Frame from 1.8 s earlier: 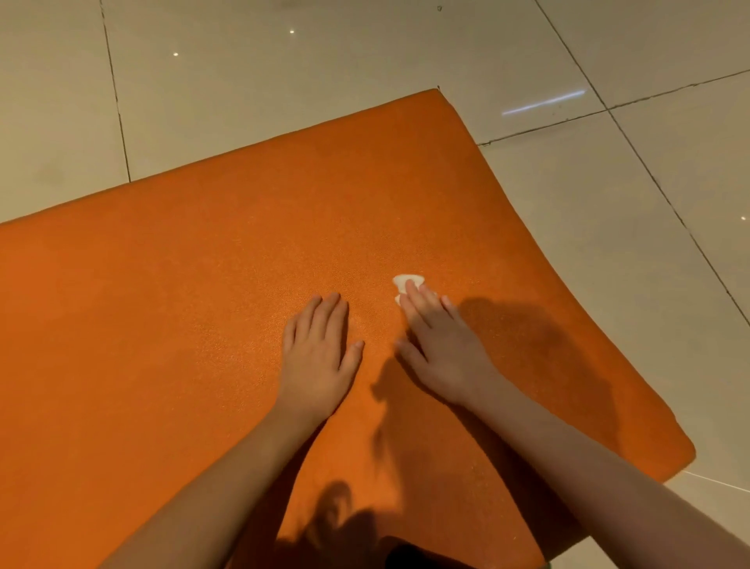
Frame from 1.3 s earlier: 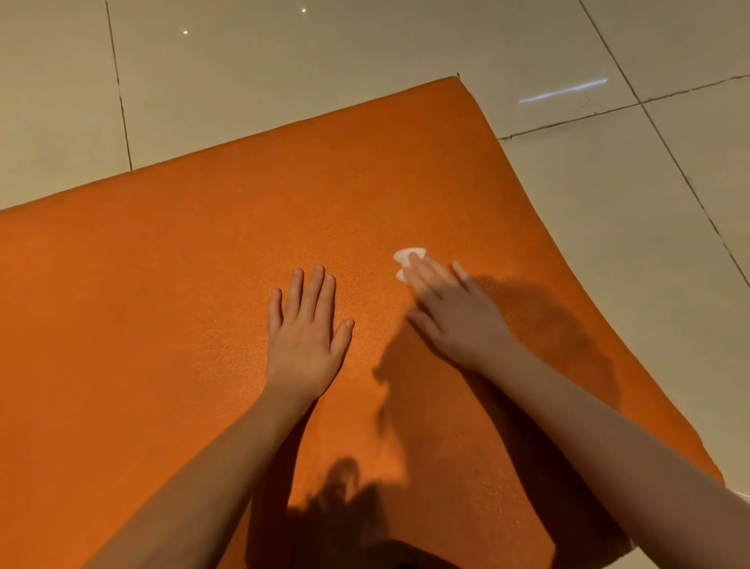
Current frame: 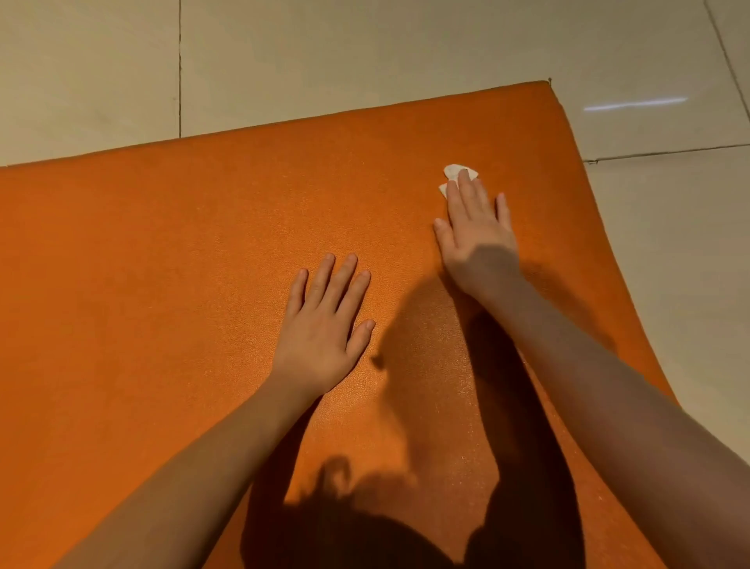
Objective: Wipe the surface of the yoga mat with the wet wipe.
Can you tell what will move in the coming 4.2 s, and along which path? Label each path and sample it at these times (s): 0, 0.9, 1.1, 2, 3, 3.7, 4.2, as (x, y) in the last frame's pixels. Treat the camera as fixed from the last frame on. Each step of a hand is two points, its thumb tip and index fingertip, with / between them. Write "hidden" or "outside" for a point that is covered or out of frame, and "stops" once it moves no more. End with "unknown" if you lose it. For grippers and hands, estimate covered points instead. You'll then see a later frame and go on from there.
white wet wipe: (458, 177) (370, 125) (389, 107) (365, 212) (426, 253) (469, 295) (456, 340)
left hand: (370, 316)/(360, 273) (362, 314)/(346, 266) (361, 314)/(347, 266) (343, 318)/(330, 272) (344, 320)/(330, 274) (339, 369)/(324, 310) (338, 395)/(321, 340)
right hand: (438, 218)/(456, 177) (358, 170)/(368, 125) (378, 141)/(389, 101) (365, 267)/(367, 215) (391, 311)/(418, 260) (447, 344)/(471, 290) (420, 396)/(449, 338)

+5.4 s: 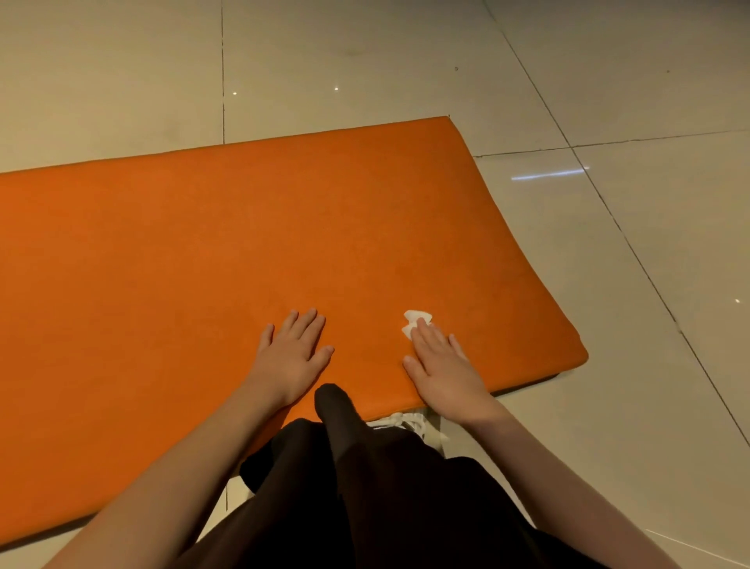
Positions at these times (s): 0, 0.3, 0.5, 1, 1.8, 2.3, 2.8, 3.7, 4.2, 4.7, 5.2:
white wet wipe: (416, 321) (432, 334) (411, 351) (380, 359) (337, 362) (340, 344) (341, 319) (352, 289) (330, 282) (315, 267) (338, 244)
left hand: (329, 341)/(320, 309) (328, 344)/(319, 314) (305, 354)/(295, 325) (282, 370)/(279, 339) (262, 369)/(257, 336) (256, 376)/(259, 335) (256, 373)/(257, 333) (264, 339)/(260, 313) (262, 322)/(256, 303) (259, 320)/(254, 294) (262, 292)/(255, 268)
right hand: (405, 353)/(411, 321) (428, 364)/(431, 330) (411, 386)/(410, 349) (375, 396)/(374, 357) (339, 403)/(334, 361) (332, 376)/(340, 338) (330, 346)/(337, 315) (332, 318)/(350, 284) (301, 316)/(328, 282) (306, 297)/(316, 265) (328, 274)/(338, 246)

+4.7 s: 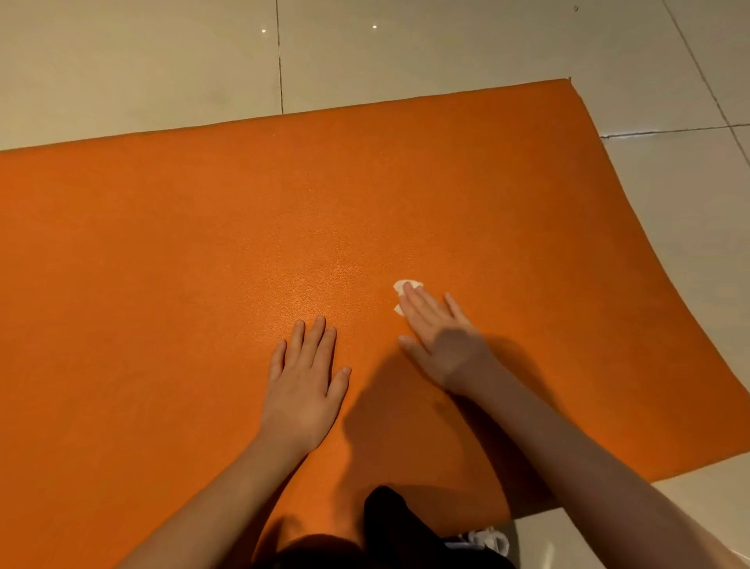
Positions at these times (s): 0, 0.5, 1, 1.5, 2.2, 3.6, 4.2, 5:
white wet wipe: (405, 290) (430, 257) (442, 232) (415, 216) (424, 176) (354, 142) (324, 131) (297, 129)
left hand: (344, 365)/(329, 318) (344, 323)/(328, 282) (343, 307)/(326, 279) (332, 286)/(313, 259) (328, 275)/(313, 244) (328, 269)/(314, 244) (313, 236)/(285, 206) (312, 236)/(284, 205)
right hand: (398, 332)/(403, 283) (418, 295)/(427, 256) (409, 266)/(436, 234) (383, 254)/(405, 217) (400, 211)/(420, 177) (349, 179)/(352, 144) (315, 171)/(324, 133) (304, 160)/(296, 127)

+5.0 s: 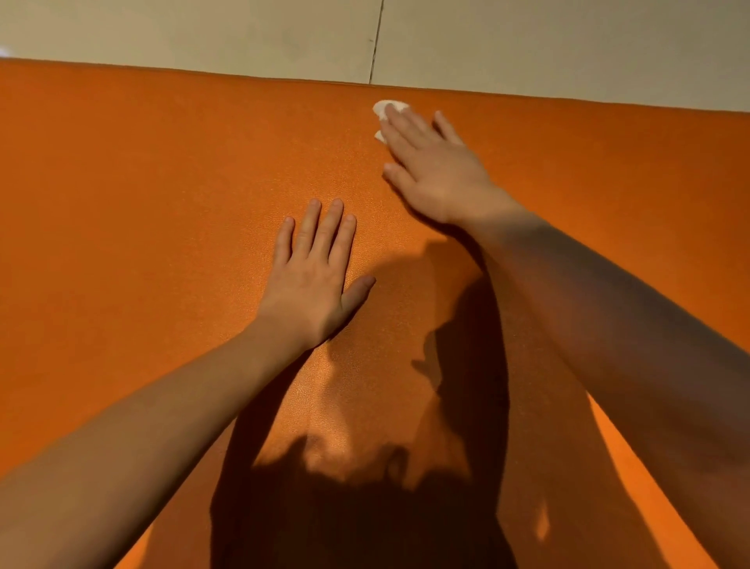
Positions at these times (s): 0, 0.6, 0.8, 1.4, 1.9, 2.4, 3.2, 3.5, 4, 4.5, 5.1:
white wet wipe: (388, 113) (432, 168) (419, 195) (430, 253) (418, 300) (457, 327) (452, 408) (423, 457) (452, 491) outside outside
left hand: (373, 270)/(345, 213) (367, 277)/(344, 216) (358, 287)/(340, 233) (351, 312)/(333, 259) (349, 313)/(331, 261) (340, 353)/(324, 293) (323, 435)/(312, 370) (317, 457)/(310, 390) (317, 482)/(309, 413) (298, 530)/(296, 452) (251, 563)/(254, 482)
right hand: (386, 159)/(386, 108) (400, 222)/(421, 176) (412, 251)/(416, 200) (392, 314)/(416, 259) (394, 366)/(409, 313) (431, 386)/(449, 324) (426, 458)/(442, 397) (406, 511)/(419, 439) (431, 552)/(441, 472) outside/(412, 545) outside

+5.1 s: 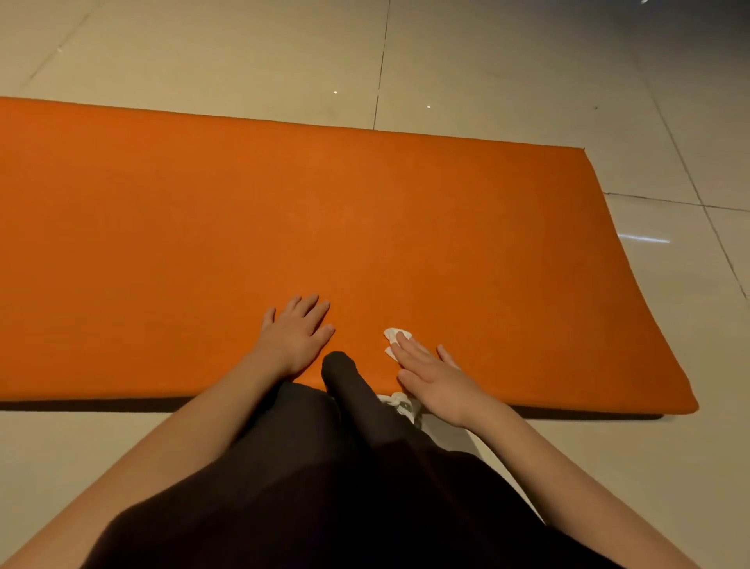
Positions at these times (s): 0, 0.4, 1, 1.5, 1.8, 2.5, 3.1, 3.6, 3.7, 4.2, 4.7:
white wet wipe: (396, 338) (396, 337) (333, 326) (303, 327) (292, 324) (304, 307) (342, 270) (330, 266) (309, 273) (327, 261) (349, 237)
left hand: (331, 322)/(327, 297) (268, 327)/(266, 302) (259, 330)/(260, 303) (260, 330)/(259, 301) (258, 330)/(258, 302) (260, 306)/(253, 280) (262, 308)/(255, 279) (258, 305)/(254, 279) (254, 306)/(255, 279) (279, 285)/(271, 255) (278, 281)/(271, 255)
right hand: (399, 367)/(390, 338) (395, 368)/(390, 336) (324, 365)/(326, 328) (304, 359)/(303, 324) (291, 361)/(291, 322) (296, 341)/(301, 306) (326, 293)/(341, 270) (307, 293)/(327, 267) (296, 302)/(308, 273) (319, 285)/(327, 260) (329, 265)/(346, 240)

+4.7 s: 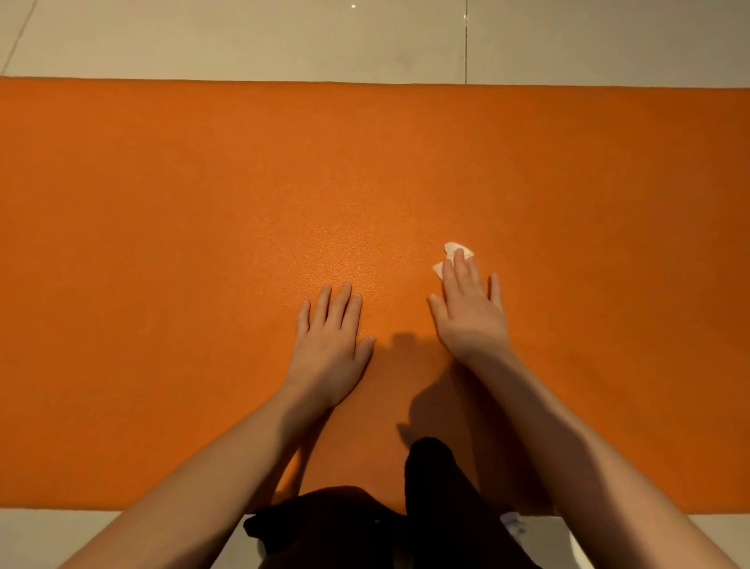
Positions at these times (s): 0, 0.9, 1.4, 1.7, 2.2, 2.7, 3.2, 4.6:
white wet wipe: (455, 255) (456, 228) (413, 215) (437, 182) (416, 162) (443, 112) (408, 101) (391, 139)
left hand: (374, 328)/(355, 285) (379, 265)/(361, 231) (380, 239)/(361, 206) (373, 224)/(357, 201) (371, 222)/(353, 190) (370, 222)/(352, 192) (369, 223)/(352, 193) (340, 231)/(321, 200)
right hand: (431, 294)/(448, 256) (426, 267)/(443, 239) (408, 262)/(411, 231) (414, 217)/(430, 188) (411, 199)/(415, 169) (422, 145)/(440, 115) (385, 137)/(403, 105) (375, 180)/(387, 145)

